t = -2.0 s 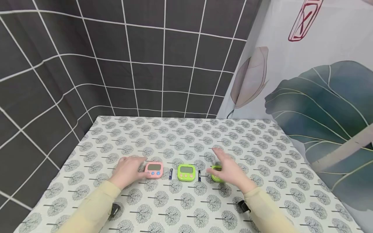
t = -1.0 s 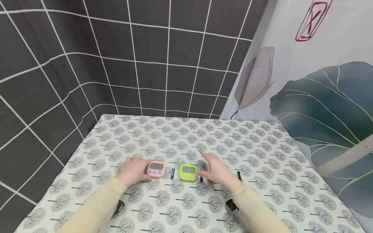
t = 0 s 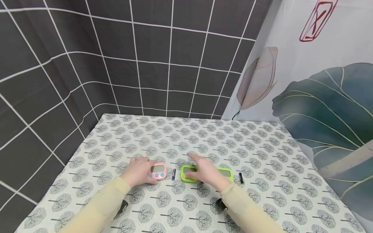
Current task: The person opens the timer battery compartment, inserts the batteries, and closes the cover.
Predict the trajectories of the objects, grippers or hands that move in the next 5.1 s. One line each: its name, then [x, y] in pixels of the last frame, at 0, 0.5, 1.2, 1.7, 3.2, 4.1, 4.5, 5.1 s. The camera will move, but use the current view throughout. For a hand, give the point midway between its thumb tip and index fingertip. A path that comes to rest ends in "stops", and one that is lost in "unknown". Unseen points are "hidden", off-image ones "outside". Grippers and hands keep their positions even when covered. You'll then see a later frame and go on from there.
pink digital timer: [158, 171] [158, 171] [165, 172] [170, 172] [179, 172] [180, 169] stops
left hand: [158, 175] [158, 176] [166, 175] [171, 174] [180, 174] [179, 166] [179, 168] [179, 170]
right hand: [188, 164] [186, 164] [184, 164] [183, 161] [184, 172] [184, 169] [184, 171] [185, 175]

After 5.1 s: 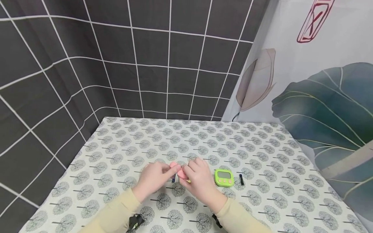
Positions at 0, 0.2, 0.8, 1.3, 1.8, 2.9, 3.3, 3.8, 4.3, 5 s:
pink digital timer: [179, 170] [179, 170] [180, 171] [180, 173] [179, 173] [180, 178] [180, 181] [181, 182] [179, 182] [178, 179]
right hand: [184, 176] [184, 175] [182, 177] [179, 181] [178, 183] [184, 171] [184, 182] [186, 184] [185, 184] [186, 179]

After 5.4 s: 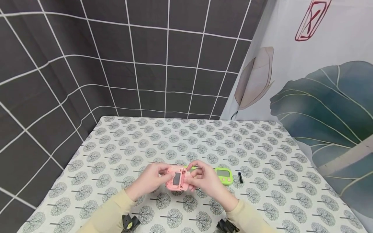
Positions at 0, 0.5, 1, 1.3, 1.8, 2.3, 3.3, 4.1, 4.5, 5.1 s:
pink digital timer: [177, 178] [174, 177] [169, 173] [168, 175] [169, 175] [167, 174] [164, 173] stops
pink battery cover: [186, 181] [183, 189] [179, 205] [179, 211] [179, 209] stops
left hand: [177, 174] [174, 174] [169, 171] [169, 171] [169, 171] [167, 169] [163, 169] stops
right hand: [187, 177] [184, 183] [178, 201] [177, 207] [179, 205] [178, 203] [176, 173] [174, 177] [174, 176] [173, 171]

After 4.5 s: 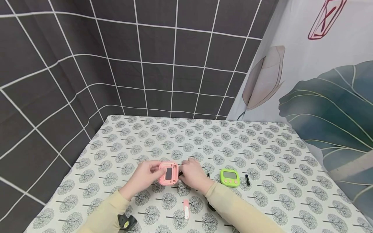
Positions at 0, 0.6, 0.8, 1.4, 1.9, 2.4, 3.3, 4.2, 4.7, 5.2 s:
pink digital timer: [168, 173] [169, 174] [169, 174] [171, 174] [173, 175] [174, 175] [173, 173] [175, 176] [177, 180] [177, 182]
dark AAA battery: [181, 173] [183, 170] [185, 169] [184, 169] [184, 170] [183, 172] hidden [182, 177] [184, 181] [184, 183]
left hand: [169, 171] [169, 171] [170, 170] [171, 171] [173, 171] [174, 171] [174, 169] [176, 173] [177, 177] [179, 178]
right hand: [180, 177] [179, 171] [180, 169] [184, 172] [184, 172] [182, 177] [180, 188] [183, 177] [182, 181] [183, 184]

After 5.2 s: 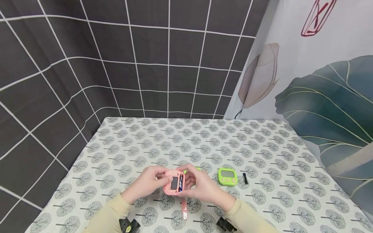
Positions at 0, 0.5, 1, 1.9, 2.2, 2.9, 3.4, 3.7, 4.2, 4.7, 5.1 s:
pink battery cover: [184, 210] [184, 210] [184, 210] [184, 209] [185, 208] [186, 205] [184, 201] [184, 196] [186, 182] [184, 180] [182, 182]
right hand: [180, 184] [181, 184] [180, 182] [184, 209] [186, 209] [186, 211] [184, 203] [183, 195] [187, 178] stops

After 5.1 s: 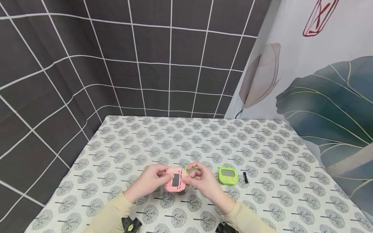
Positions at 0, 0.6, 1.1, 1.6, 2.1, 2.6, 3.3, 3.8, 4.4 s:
left hand: [176, 175] [176, 178] [178, 179] [179, 183] [180, 181] [181, 181] [181, 178] stops

